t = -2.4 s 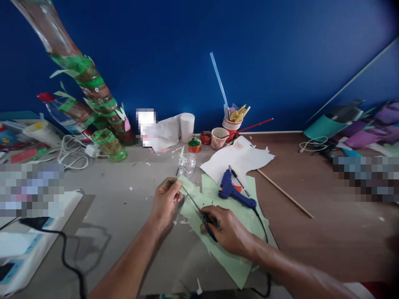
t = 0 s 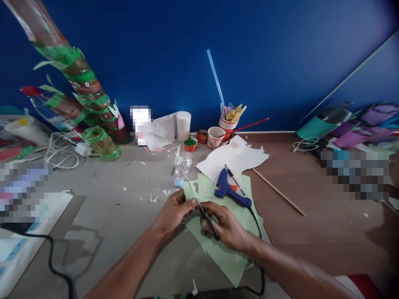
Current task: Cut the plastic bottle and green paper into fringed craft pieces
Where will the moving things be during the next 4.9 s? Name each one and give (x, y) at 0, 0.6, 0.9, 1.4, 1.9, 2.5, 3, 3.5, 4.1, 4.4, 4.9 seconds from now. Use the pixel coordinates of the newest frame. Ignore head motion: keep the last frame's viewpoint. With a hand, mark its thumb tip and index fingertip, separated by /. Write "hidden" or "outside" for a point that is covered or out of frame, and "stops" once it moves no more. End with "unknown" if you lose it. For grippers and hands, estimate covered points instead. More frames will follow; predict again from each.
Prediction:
black-handled scissors: (203, 211) (202, 211) (201, 209) (200, 209) (201, 209) (199, 209) (197, 213) (196, 216) (197, 217) (198, 217) (198, 213)
small green paper piece: (190, 192) (189, 190) (189, 191) (189, 190) (186, 186) (182, 185) (178, 188) (174, 193) (174, 194) (175, 195) (178, 191)
left hand: (199, 200)/(195, 205) (189, 193)/(189, 197) (192, 194)/(192, 198) (191, 194)/(190, 197) (183, 189)/(182, 194) (177, 184)/(176, 189) (175, 181)/(172, 186) (173, 180)/(171, 186) (174, 180)/(173, 187) (177, 182)/(176, 189) (177, 182)/(182, 182)
right hand: (204, 221)/(196, 212) (203, 221)/(196, 213) (203, 221)/(197, 211) (203, 221)/(197, 212) (202, 219)/(197, 211) (201, 222)/(195, 212) (199, 225)/(193, 216) (199, 227)/(193, 217) (200, 230)/(194, 219) (200, 229)/(194, 219) (200, 226)/(194, 217)

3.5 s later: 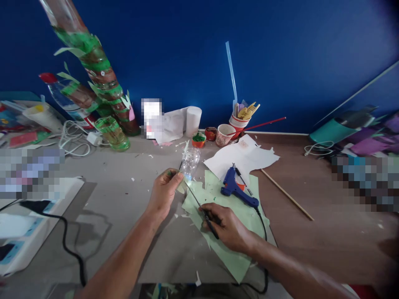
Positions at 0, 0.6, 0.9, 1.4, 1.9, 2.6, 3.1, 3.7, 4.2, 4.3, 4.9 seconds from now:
black-handled scissors: (202, 210) (203, 211) (204, 211) (204, 208) (205, 206) (209, 205) (209, 204) (210, 204) (211, 203) stops
small green paper piece: (183, 186) (183, 187) (184, 188) (186, 185) (189, 182) (196, 186) (202, 189) (202, 191) (200, 187) (199, 186) (195, 183)
left hand: (182, 173)/(180, 179) (183, 174)/(182, 180) (186, 175)/(184, 182) (186, 175)/(190, 176) (189, 179)/(186, 180) (197, 184)/(192, 184) (203, 191)/(203, 192) (204, 191)/(203, 193) (199, 189)/(199, 190) (199, 188)/(198, 190) (194, 181)/(193, 185)
right hand: (205, 222)/(199, 211) (206, 224)/(200, 213) (206, 224)/(200, 213) (206, 221)/(200, 211) (207, 219)/(201, 210) (210, 215)/(204, 204) (210, 213)/(204, 203) (211, 215)/(205, 205) (211, 212)/(206, 203) stops

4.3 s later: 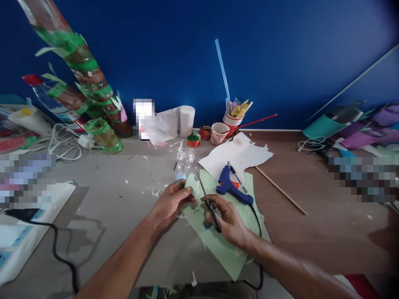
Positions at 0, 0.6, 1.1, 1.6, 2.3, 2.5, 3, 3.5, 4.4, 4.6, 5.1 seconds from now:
small green paper piece: (193, 186) (189, 184) (190, 186) (191, 187) (201, 196) (202, 197) (203, 196) (199, 191) (200, 192) (200, 192) (198, 188)
left hand: (193, 188)/(192, 190) (188, 182)/(187, 186) (188, 185)/(186, 190) (188, 184)/(187, 191) (201, 195)/(198, 199) (203, 197)/(198, 204) (202, 196)/(197, 207) (198, 194)/(198, 189) (200, 194)/(193, 205) (199, 194)/(193, 205) (196, 190)/(196, 197)

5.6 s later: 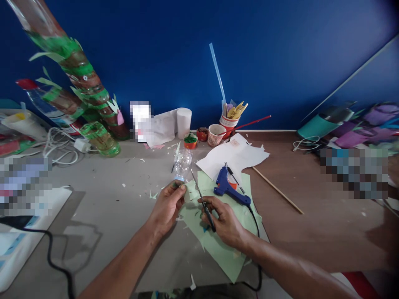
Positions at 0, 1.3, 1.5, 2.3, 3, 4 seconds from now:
small green paper piece: (191, 189) (187, 190) (186, 190) (179, 185) (180, 186) (183, 187)
left hand: (187, 186)/(185, 190) (186, 186)/(185, 188) (185, 185)/(184, 188) (180, 182)/(177, 177) (179, 181)/(176, 176) (182, 184)/(180, 177)
right hand: (203, 212)/(199, 203) (202, 215)/(199, 207) (202, 215)/(198, 207) (199, 220)/(194, 209) (200, 220)/(194, 212) (200, 217)/(197, 208)

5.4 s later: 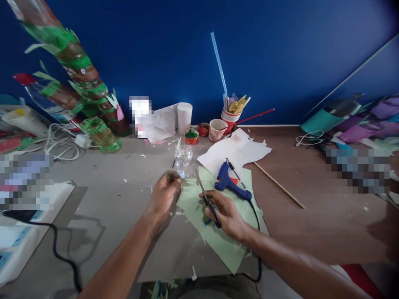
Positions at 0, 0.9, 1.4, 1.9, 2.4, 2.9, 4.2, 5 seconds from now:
black-handled scissors: (206, 198) (204, 201) (203, 199) (221, 182) (216, 185) (206, 201) (202, 202) (204, 198)
small green paper piece: (186, 184) (186, 180) (187, 179) (193, 185) (201, 191) (189, 181) stops
left hand: (182, 179)/(178, 179) (189, 182)/(185, 185) (191, 182)/(189, 186) (196, 187)/(193, 188) (207, 199)/(205, 198) (193, 186)/(192, 190) stops
right hand: (203, 208)/(201, 198) (203, 210)/(200, 196) (204, 210)/(200, 197) (211, 196)/(215, 180) (209, 198)/(211, 183) (206, 209)/(203, 194) (203, 211)/(200, 198) (205, 205)/(199, 196)

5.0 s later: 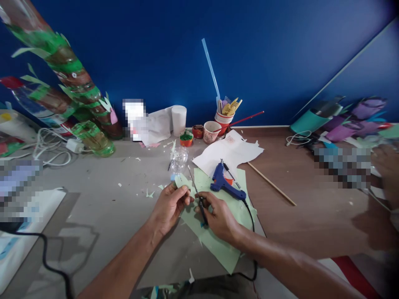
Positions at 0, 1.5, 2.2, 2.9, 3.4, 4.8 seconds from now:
black-handled scissors: (199, 200) (204, 196) (206, 196) (207, 193) (209, 190) (216, 182)
small green paper piece: (182, 182) (142, 164) (156, 175) (162, 177) (162, 177) hidden
green paper sheet offcut: (189, 209) (189, 209) (189, 209) (189, 209) (189, 209) (199, 193)
left hand: (189, 187)/(187, 192) (149, 170)/(136, 164) (160, 179)/(151, 172) (159, 186)/(159, 185) (182, 205)/(187, 192) (186, 191)/(179, 173)
right hand: (200, 207)/(195, 198) (204, 204)/(202, 192) (205, 202)/(204, 192) (206, 201)/(205, 189) (209, 199)/(207, 187) (210, 195)/(212, 181)

